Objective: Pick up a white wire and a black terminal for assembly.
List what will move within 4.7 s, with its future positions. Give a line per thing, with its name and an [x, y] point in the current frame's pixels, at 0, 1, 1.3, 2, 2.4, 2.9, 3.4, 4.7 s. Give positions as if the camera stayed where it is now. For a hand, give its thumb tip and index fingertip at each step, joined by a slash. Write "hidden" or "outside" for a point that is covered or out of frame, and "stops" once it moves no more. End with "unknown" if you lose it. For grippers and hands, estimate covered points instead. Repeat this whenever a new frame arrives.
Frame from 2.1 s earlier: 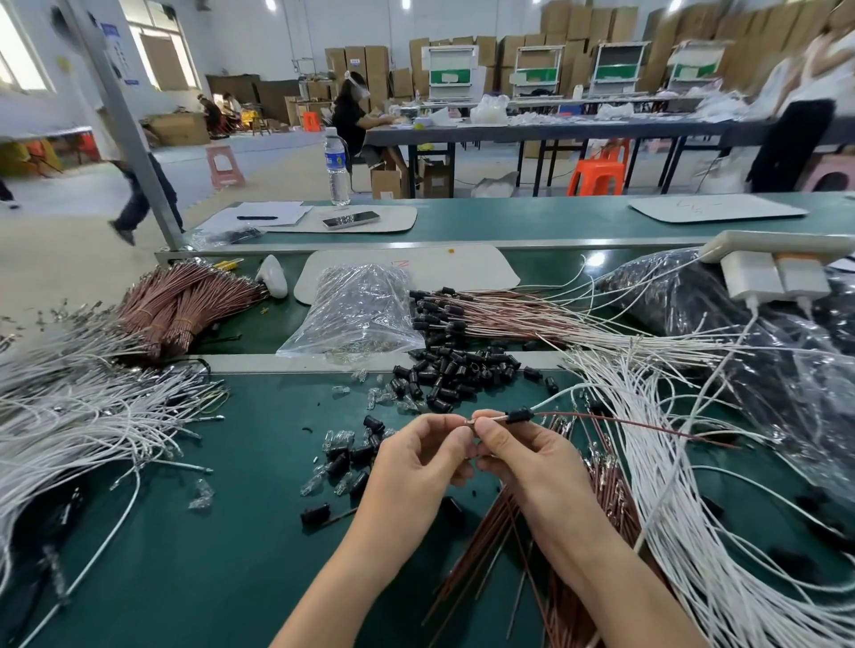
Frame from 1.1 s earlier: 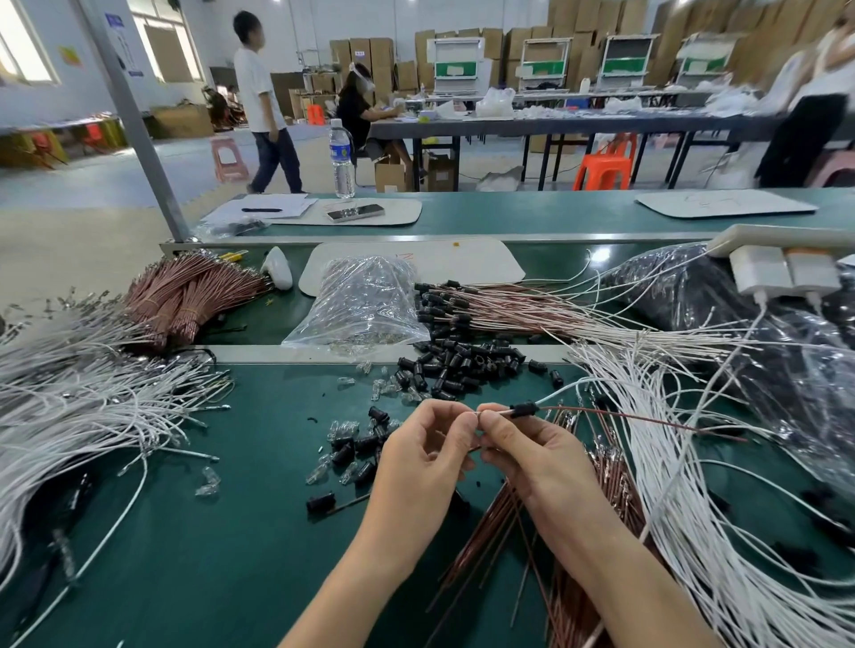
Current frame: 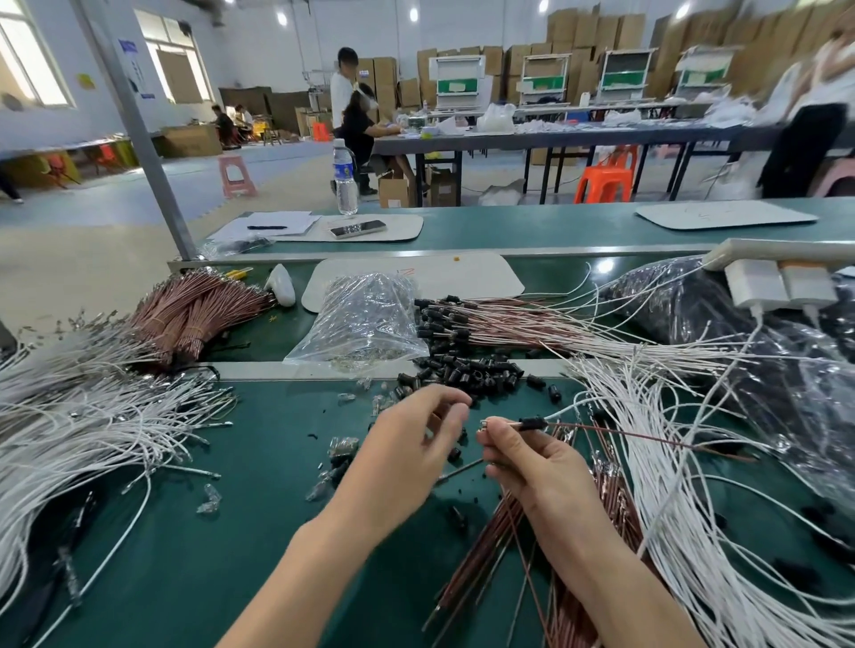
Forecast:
black terminal with white and brown wires: [532, 424] [513, 431] [516, 429] [539, 427] [537, 424] [526, 423] [523, 423] [515, 432]
small clear plastic insert: hidden hidden hidden hidden [440, 401] [479, 422] [474, 427] [470, 438]
left hand: [465, 406]/[472, 403] [462, 435]/[471, 437] [464, 432]/[471, 434] [402, 402]/[407, 398] [433, 404]/[439, 403] [469, 427]/[476, 410] [462, 423]/[469, 416] [469, 451]/[472, 429]
right hand: [492, 423]/[479, 419] [471, 435]/[461, 428] [476, 433]/[464, 425] [503, 430]/[490, 427] [509, 421]/[493, 424] [500, 418]/[482, 430] [490, 426]/[478, 425] [479, 438]/[462, 438]

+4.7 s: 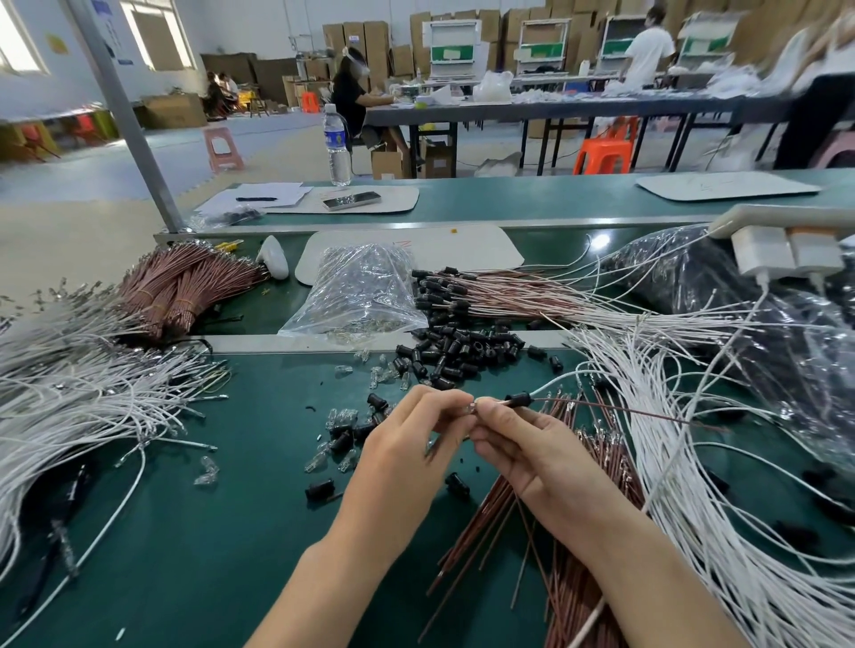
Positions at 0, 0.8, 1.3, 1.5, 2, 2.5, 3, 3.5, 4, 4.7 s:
black terminal with white and brown wires: [518, 399] [514, 393] [510, 389] [511, 387] [506, 388] [518, 397] [517, 392] [496, 389] [476, 406] [463, 418]
left hand: [471, 419]/[474, 397] [466, 417]/[474, 399] [467, 421]/[471, 397] [466, 421]/[476, 403] [469, 421]/[471, 403] [468, 419]/[469, 402] [465, 412]/[461, 403] [461, 414]/[462, 408] [464, 422]/[464, 410] [473, 431]/[474, 420]
right hand: [482, 405]/[464, 406] [480, 406]/[462, 412] [482, 405]/[458, 409] [483, 405]/[459, 405] [477, 403]/[453, 415] [489, 403]/[477, 406] [495, 396]/[473, 396] [507, 392]/[487, 379] [488, 404]/[465, 394] [470, 414]/[463, 410]

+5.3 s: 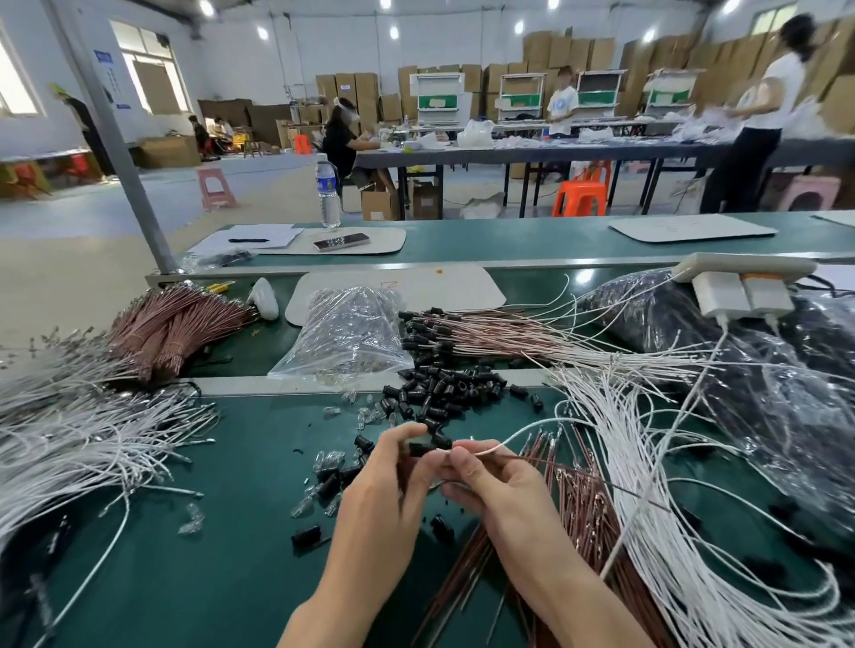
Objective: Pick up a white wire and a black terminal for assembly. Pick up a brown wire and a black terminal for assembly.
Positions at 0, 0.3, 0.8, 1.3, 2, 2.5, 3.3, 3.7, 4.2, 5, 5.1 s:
black terminal with white and brown wires: [422, 449] [423, 449] [419, 458] [415, 456] [218, 337] [290, 387] [382, 381] [435, 292] [461, 324] stops
left hand: [435, 457]/[430, 436] [438, 450]/[421, 460] [429, 451]/[422, 481] [420, 455]/[417, 484] [227, 330]/[238, 334] [301, 376]/[314, 410] [388, 377]/[387, 379] [446, 289]/[446, 297] [470, 333]/[461, 333] [469, 337]/[446, 328] [464, 344]/[455, 341]
right hand: [456, 449]/[445, 447] [458, 450]/[449, 445] [453, 458]/[441, 458] [445, 453]/[435, 453] [494, 353]/[492, 305] [582, 423]/[550, 363] [579, 350]/[544, 350] [575, 269]/[564, 281] [579, 261]/[609, 242] [504, 352]/[505, 348] [497, 348]/[497, 348]

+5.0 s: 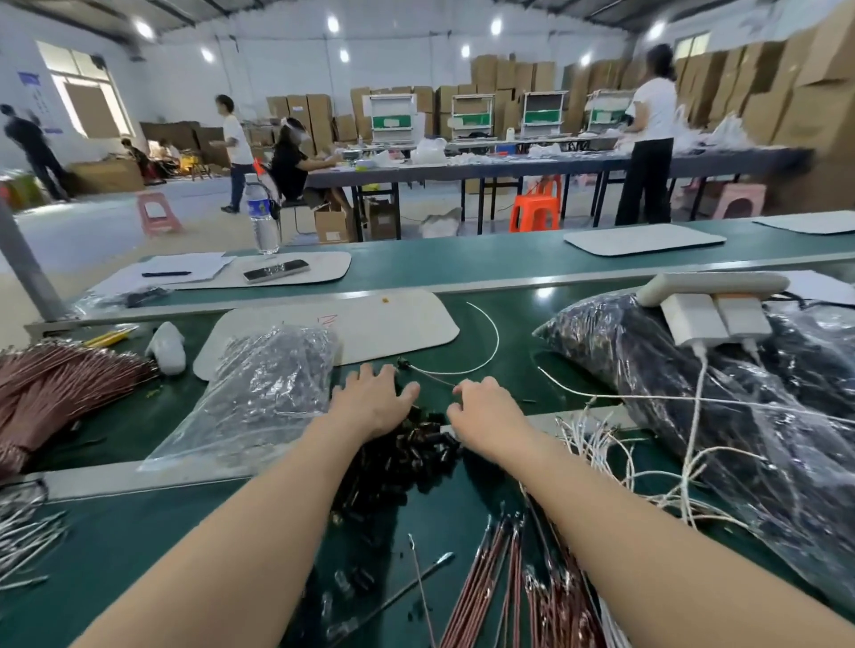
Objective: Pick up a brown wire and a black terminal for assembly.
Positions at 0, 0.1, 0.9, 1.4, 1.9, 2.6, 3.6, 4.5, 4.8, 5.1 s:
pile of black terminals: [403, 452] [400, 452] [366, 544] [312, 568] stops
white wire: hidden hidden hidden hidden [352, 407] [195, 536] [255, 553] [245, 558] [232, 553] [216, 581]
black terminal: hidden hidden hidden hidden hidden hidden [501, 484] [484, 492] [472, 501] [441, 522]
left hand: [414, 384]/[390, 372] [410, 392]/[401, 387] [399, 456]/[381, 466] [497, 578]/[468, 607] [455, 519]/[490, 549] [162, 531]/[202, 526] [200, 550]/[236, 551] [194, 556]/[229, 554] [198, 559]/[234, 546] [302, 590]/[312, 567]
right hand: [456, 401]/[459, 393] [448, 396]/[449, 394] [417, 445]/[405, 438] [584, 513]/[574, 501] [350, 425]/[353, 394] [430, 519]/[434, 501] [504, 494]/[487, 466] [487, 514]/[484, 459] [475, 525]/[482, 453] [445, 552]/[453, 463]

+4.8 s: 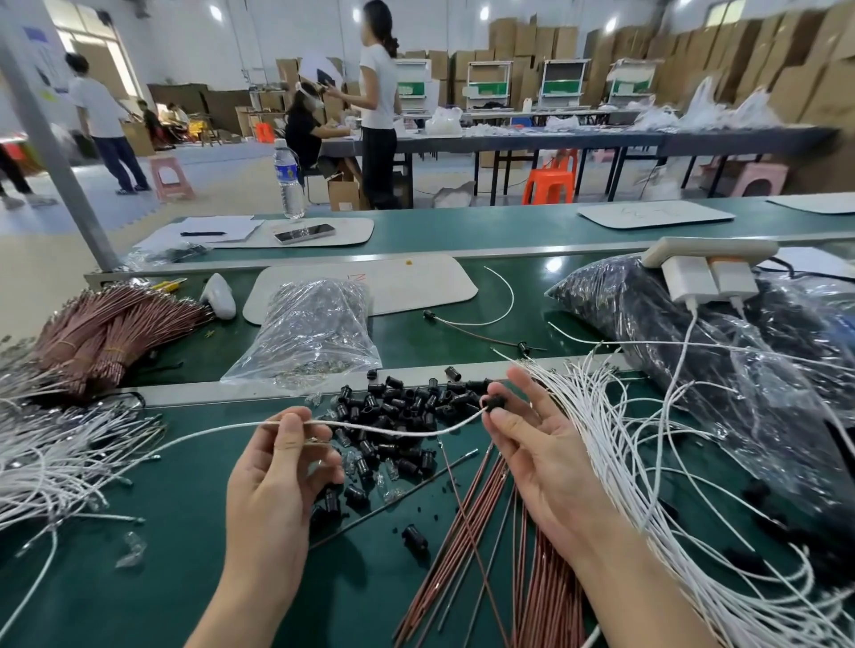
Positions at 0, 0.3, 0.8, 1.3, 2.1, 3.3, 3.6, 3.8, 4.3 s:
white wire: [318, 422] [311, 437] [290, 432] [280, 454] [316, 455] [504, 396] [626, 359] [584, 368] [585, 372]
black terminal: [494, 404] [471, 413] [459, 418] [451, 422] [440, 426] [434, 428] [505, 380] [518, 389] [518, 391]
left hand: [296, 422]/[318, 419] [377, 439]/[379, 432] [361, 442]/[365, 422] [371, 443]/[378, 430] [380, 436]/[392, 427] [402, 456]/[416, 456] [482, 502]/[460, 502] [477, 495]/[447, 506] [321, 415]/[332, 420]
right hand: [497, 417]/[503, 370] [475, 430]/[480, 374] [458, 437]/[462, 376] [453, 438]/[453, 382] [440, 443]/[442, 399] [430, 442]/[414, 414] [499, 393]/[487, 363] [514, 396]/[507, 370] [519, 402]/[513, 371]

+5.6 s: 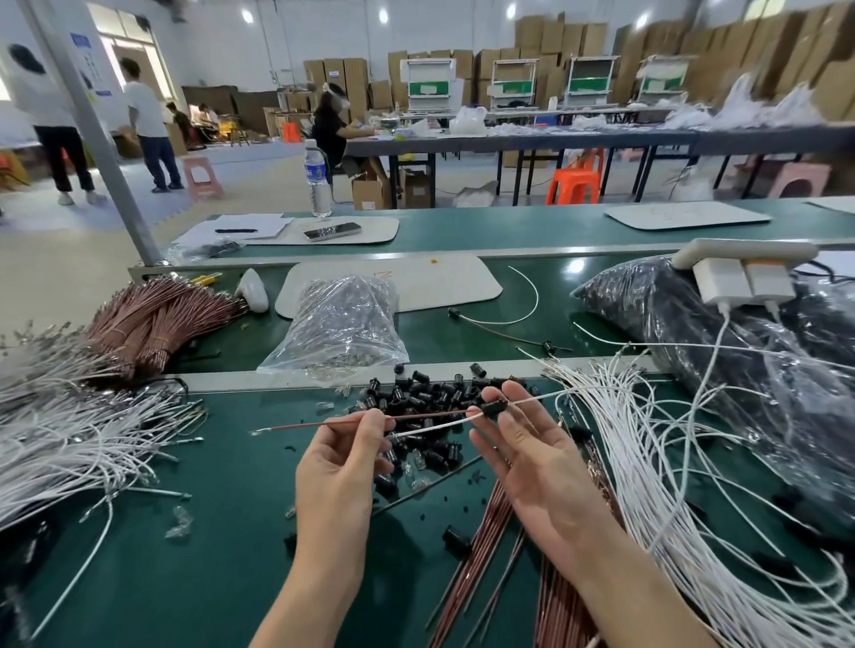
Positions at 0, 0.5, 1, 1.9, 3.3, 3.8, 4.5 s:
white wire: [565, 391] [564, 391] [567, 400] [538, 415] [566, 420] [574, 410] [587, 400]
black terminal: [493, 408] [495, 406] [492, 408] [454, 428] [448, 441] [483, 424] [494, 432]
brown wire: [367, 421] [377, 425] [373, 425] [444, 429] [499, 435] [531, 416] [544, 415]
left hand: [376, 414]/[380, 417] [383, 423]/[378, 417] [383, 422]/[380, 417] [421, 435]/[426, 438] [439, 444]/[445, 433] [403, 428]/[412, 422] [442, 446]/[450, 449]
right hand: [497, 422]/[492, 387] [495, 424]/[494, 394] [496, 422]/[492, 398] [462, 436]/[455, 411] [468, 431]/[449, 418] [498, 414]/[477, 405] [462, 444]/[464, 431]

